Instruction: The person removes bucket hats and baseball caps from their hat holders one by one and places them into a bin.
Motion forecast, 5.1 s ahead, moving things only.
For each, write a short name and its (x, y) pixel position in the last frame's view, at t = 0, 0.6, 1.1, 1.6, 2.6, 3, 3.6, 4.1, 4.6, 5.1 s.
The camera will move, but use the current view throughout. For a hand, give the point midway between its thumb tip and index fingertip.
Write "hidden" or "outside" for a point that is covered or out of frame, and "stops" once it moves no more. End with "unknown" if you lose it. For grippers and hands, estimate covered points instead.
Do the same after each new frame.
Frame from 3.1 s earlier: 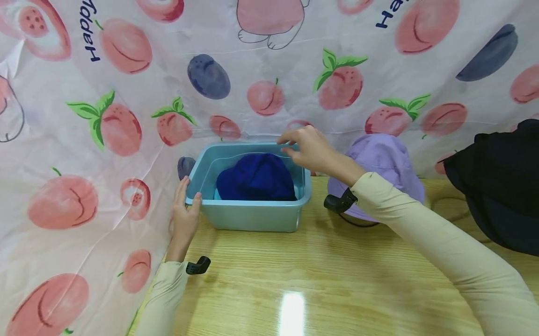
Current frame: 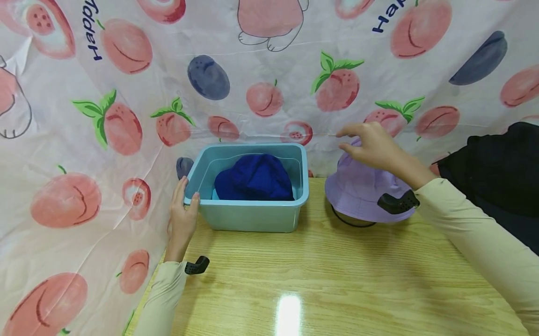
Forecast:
purple bucket hat: (367, 183) (367, 183) (367, 183) (371, 182) (369, 181) (370, 179) (370, 172) (374, 166) (375, 173) (375, 174)
right hand: (338, 143) (347, 144) (354, 149) (364, 149) (377, 142) (379, 136) (386, 127) (397, 123) (397, 130) (400, 132)

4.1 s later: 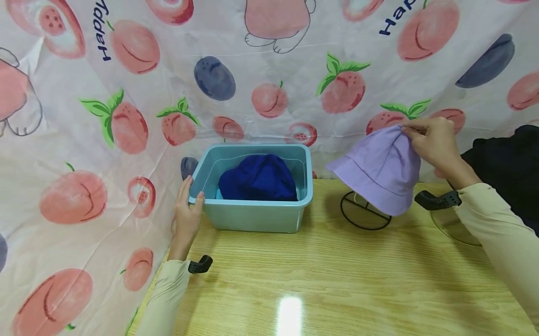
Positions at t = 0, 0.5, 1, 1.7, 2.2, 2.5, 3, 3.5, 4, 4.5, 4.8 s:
purple bucket hat: (379, 170) (380, 176) (380, 176) (388, 166) (389, 170) (395, 170) (405, 162) (422, 161) (437, 157) (441, 151) (444, 144)
right hand: (403, 127) (403, 133) (406, 136) (412, 127) (421, 132) (431, 133) (439, 121) (464, 127) (482, 115) (485, 100) (485, 86)

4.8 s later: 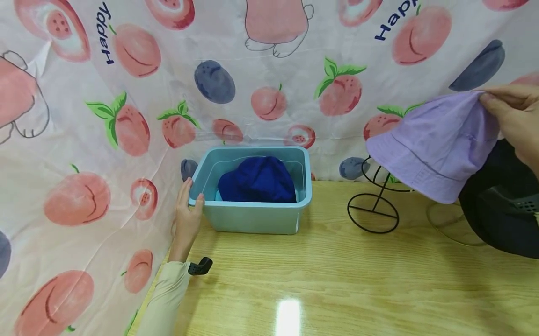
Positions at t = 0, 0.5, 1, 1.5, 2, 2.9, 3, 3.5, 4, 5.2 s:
purple bucket hat: (438, 145) (434, 132) (411, 130) (384, 133) (363, 129) (334, 132) (329, 132) (308, 133) (295, 137) (263, 150)
right hand: (477, 89) (474, 69) (451, 65) (416, 74) (395, 69) (360, 73) (356, 74) (334, 76) (320, 82) (284, 104)

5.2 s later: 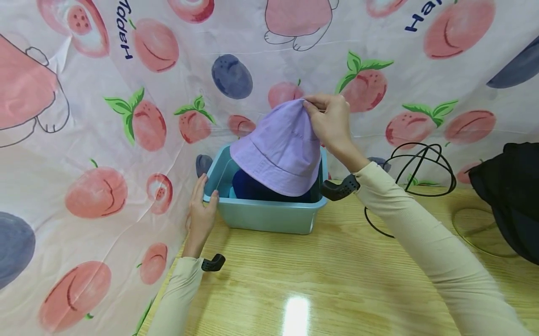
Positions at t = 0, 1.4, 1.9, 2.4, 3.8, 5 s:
purple bucket hat: (280, 149) (270, 171) (270, 180) (270, 181) (276, 179) (276, 179)
right hand: (304, 101) (283, 131) (271, 158) (271, 163) (311, 165) (355, 166)

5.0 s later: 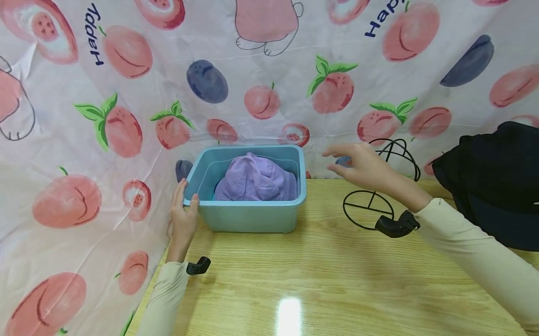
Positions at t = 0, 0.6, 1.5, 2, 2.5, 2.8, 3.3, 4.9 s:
right hand: (326, 162) (350, 160) (383, 157) (403, 156) (426, 152) (437, 150) (465, 144) unknown

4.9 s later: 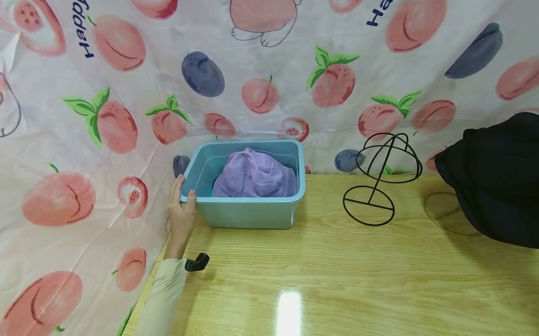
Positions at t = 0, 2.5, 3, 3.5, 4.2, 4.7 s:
black baseball cap: hidden hidden hidden (445, 139) (383, 135) (346, 139)

